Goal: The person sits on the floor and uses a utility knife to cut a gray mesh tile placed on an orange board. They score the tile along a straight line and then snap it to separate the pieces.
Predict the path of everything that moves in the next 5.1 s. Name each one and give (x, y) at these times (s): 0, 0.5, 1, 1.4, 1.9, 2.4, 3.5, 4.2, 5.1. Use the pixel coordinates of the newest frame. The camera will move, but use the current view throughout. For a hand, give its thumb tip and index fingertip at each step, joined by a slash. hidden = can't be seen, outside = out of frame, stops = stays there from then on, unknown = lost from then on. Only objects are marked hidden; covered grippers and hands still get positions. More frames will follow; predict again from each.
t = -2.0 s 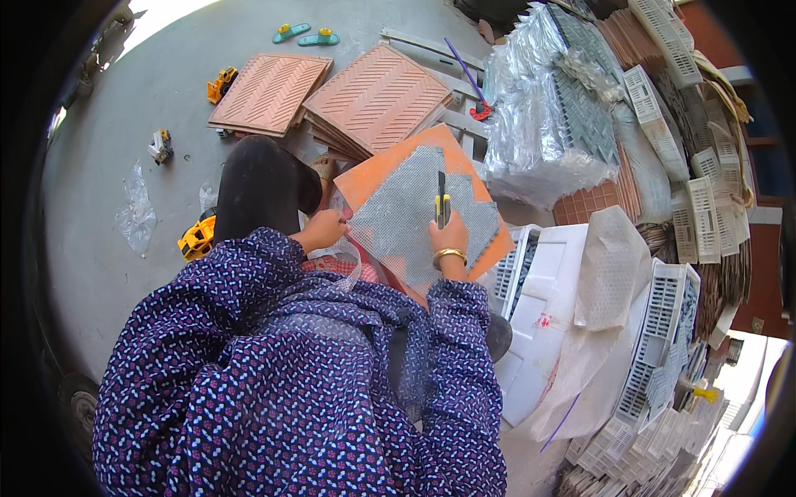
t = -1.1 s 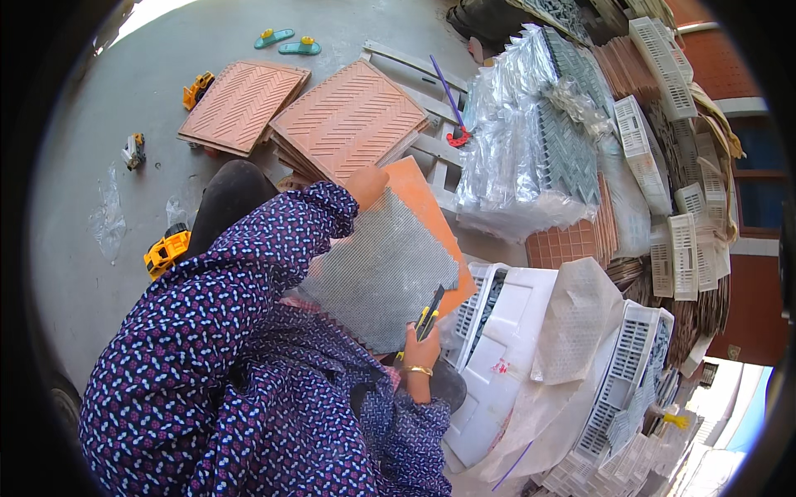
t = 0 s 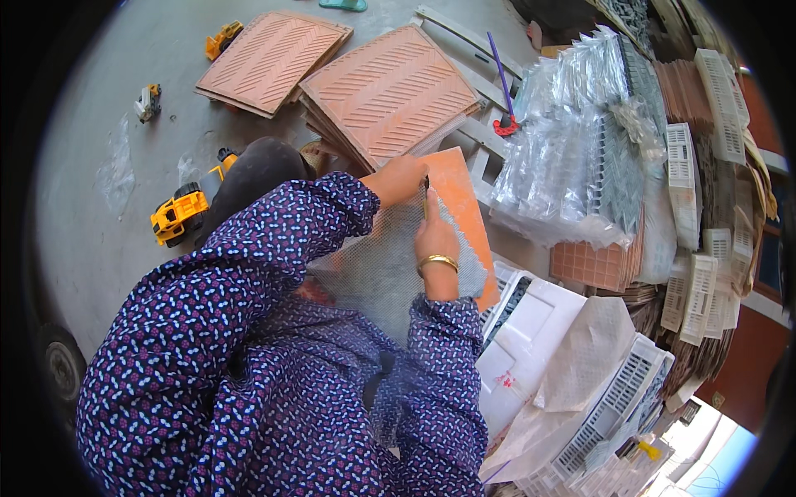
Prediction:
yellow and black utility knife: (425, 203) (426, 211) (425, 230) (426, 235) (420, 234) (401, 230) (385, 229) (398, 237) (389, 219)
left hand: (419, 179)/(415, 179) (420, 177)/(415, 179) (420, 178)/(419, 176) (417, 189)/(418, 184) (417, 191)/(418, 184) (418, 192)/(417, 184) (415, 183)/(417, 178) (377, 203)/(377, 197) (377, 207)/(376, 208)
right hand: (426, 223)/(435, 192) (425, 240)/(433, 206) (424, 251)/(436, 217) (424, 243)/(435, 213) (415, 242)/(430, 214) (395, 238)/(414, 211) (375, 234)/(399, 212) (394, 252)/(412, 218) (391, 244)/(397, 212)

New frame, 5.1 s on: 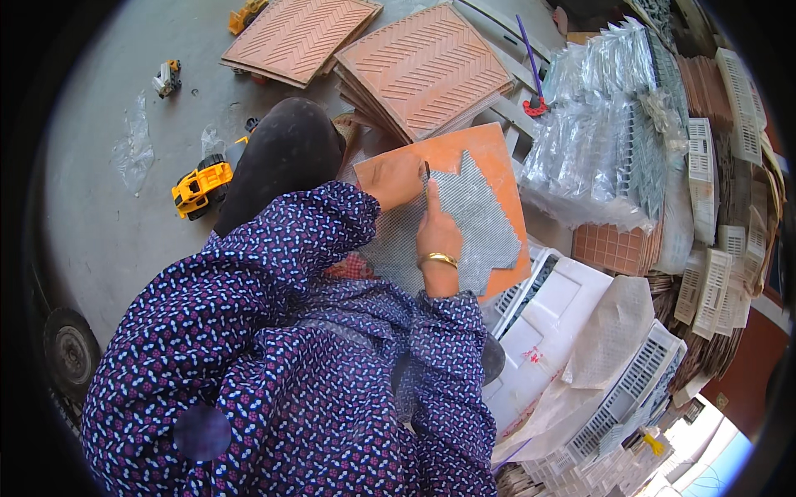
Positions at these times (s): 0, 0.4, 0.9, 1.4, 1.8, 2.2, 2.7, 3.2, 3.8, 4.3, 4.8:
yellow and black utility knife: (427, 190) (428, 200) (426, 205) (425, 206) (426, 216) (426, 226) (435, 238) (421, 239) (403, 229) (385, 222) (382, 217)
left hand: (415, 178)/(414, 179) (416, 176)/(414, 178) (417, 175)/(415, 177) (418, 175)/(416, 177) (419, 176)/(416, 176) (418, 175)/(417, 175) (423, 189)/(422, 189) (415, 194)/(414, 194) (417, 192)/(415, 191) (416, 188)/(413, 189) (417, 182)/(415, 181)
right hand: (428, 215)/(436, 183) (426, 227)/(436, 195) (422, 225)/(437, 194) (420, 232)/(434, 201) (420, 240)/(434, 208) (422, 249)/(434, 217) (427, 255)/(443, 226) (418, 249)/(432, 221) (397, 242)/(413, 217) (381, 234)/(399, 209) (375, 235)/(392, 210)

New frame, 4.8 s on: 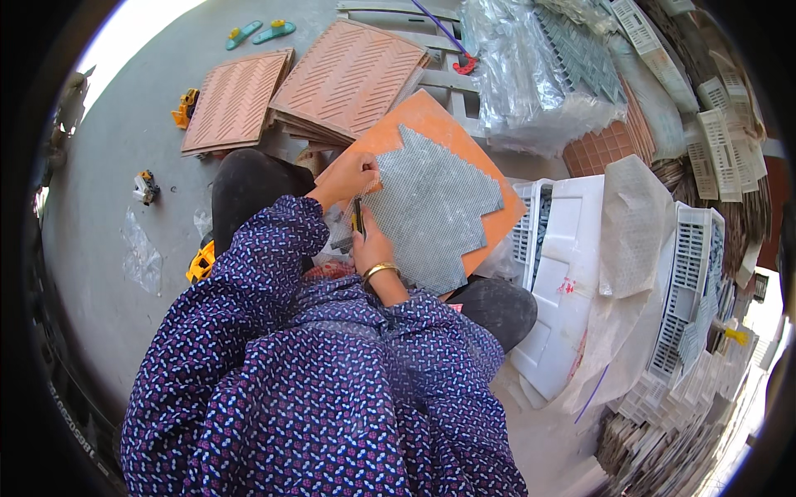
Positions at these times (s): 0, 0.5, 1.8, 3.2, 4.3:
yellow and black utility knife: (358, 217) (379, 210) (385, 190) (388, 220) (379, 220)
left hand: (372, 173)/(371, 173) (352, 201)/(346, 199) (370, 169)/(369, 173) (373, 166)/(371, 167) (370, 176)/(370, 173)
right hand: (358, 235)/(364, 207) (383, 229)/(385, 198) (386, 208)/(388, 173) (386, 241)/(392, 205) (378, 232)/(385, 201)

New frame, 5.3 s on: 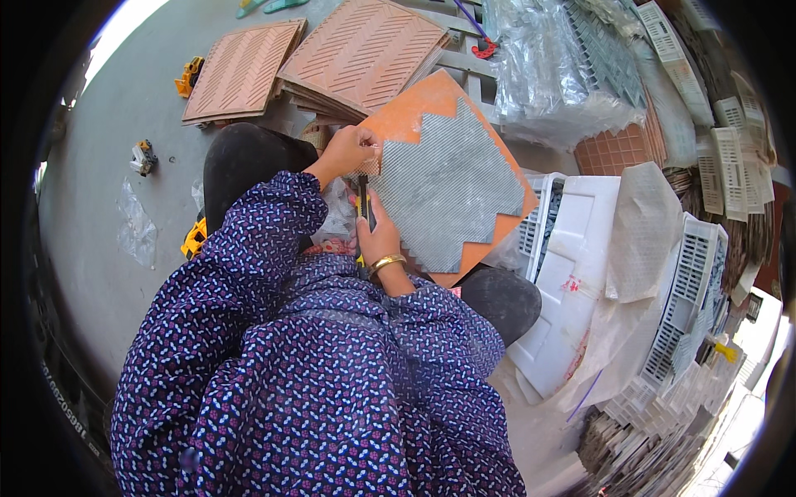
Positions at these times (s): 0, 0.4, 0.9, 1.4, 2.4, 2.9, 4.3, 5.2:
yellow and black utility knife: (364, 209) (352, 209) (345, 215) (404, 223) (606, 337) (604, 348) stops
gray mesh-backed herringbone tile: (445, 186) (442, 186) (442, 186) (442, 186) (442, 186) (446, 188) (494, 203) (494, 203)
clear plastic sheet: hidden hidden hidden hidden hidden (510, 247) (512, 244) (538, 202)
translucent mesh offcut: (362, 164) (359, 166) (364, 126) hidden hidden hidden hidden hidden
left hand: (375, 152)/(374, 151) (371, 152)/(369, 150) (365, 112)/(364, 114) (184, 99)/(183, 95) (222, 146)/(224, 135) (362, 178)/(375, 165) (513, 223)/(509, 219) (550, 163)/(525, 154)
right hand: (360, 220)/(372, 189) (354, 219)/(363, 187) (343, 235)/(347, 205) (397, 230)/(411, 203) (594, 337)/(617, 329) (527, 263)/(527, 255) (521, 244)/(521, 233) (547, 205)/(556, 198)

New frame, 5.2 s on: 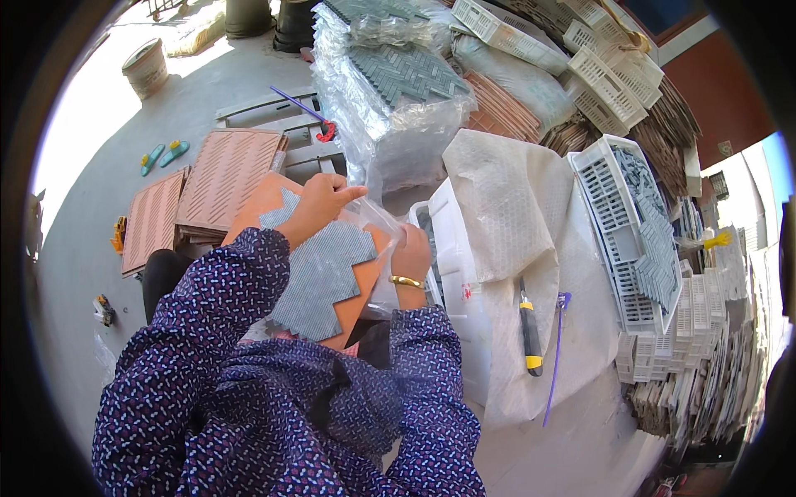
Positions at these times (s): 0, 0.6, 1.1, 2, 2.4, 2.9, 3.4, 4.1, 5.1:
gray mesh-backed herringbone tile: (313, 267) (313, 267) (297, 247) (302, 247) (301, 245) (301, 247) (296, 247) (305, 264) (275, 218)
clear plastic sheet: (377, 236) (355, 186) (399, 77) (408, 90) (407, 91) (412, 92) (395, 80) stops
left hand: (356, 197)/(332, 203) (329, 155)/(328, 167) (372, 17)/(384, 19) (402, 99)/(399, 82) (392, 90)/(398, 76) (402, 101)/(404, 84) (363, 108)/(368, 87) (285, 330)/(277, 280) (272, 228)/(272, 218)
right hand: (397, 234)/(402, 223) (419, 217)/(428, 206) (351, 221)/(350, 210) (345, 221)/(346, 214) (343, 221)/(343, 215) (339, 221)/(341, 213) (348, 213)/(349, 207) (366, 272)/(375, 267) (375, 239)/(347, 232)

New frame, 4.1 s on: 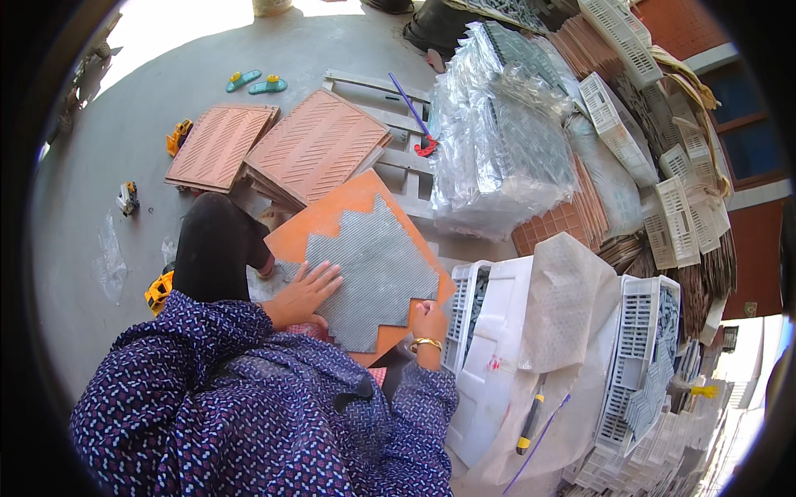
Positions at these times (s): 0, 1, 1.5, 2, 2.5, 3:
gray mesh-backed herringbone tile: (371, 273) (379, 239) (423, 201) (479, 165) (544, 145) (533, 132)
left hand: (324, 324)/(340, 277) (385, 250)/(390, 242) (359, 149)/(363, 132) (444, 130)/(444, 129) (501, 130)/(506, 126) (505, 125)/(497, 113)
right hand: (421, 306)/(429, 304) (452, 291)/(429, 270) (397, 284)/(405, 267) (517, 239)/(517, 235) (588, 188)/(587, 188) (552, 180)/(566, 174)

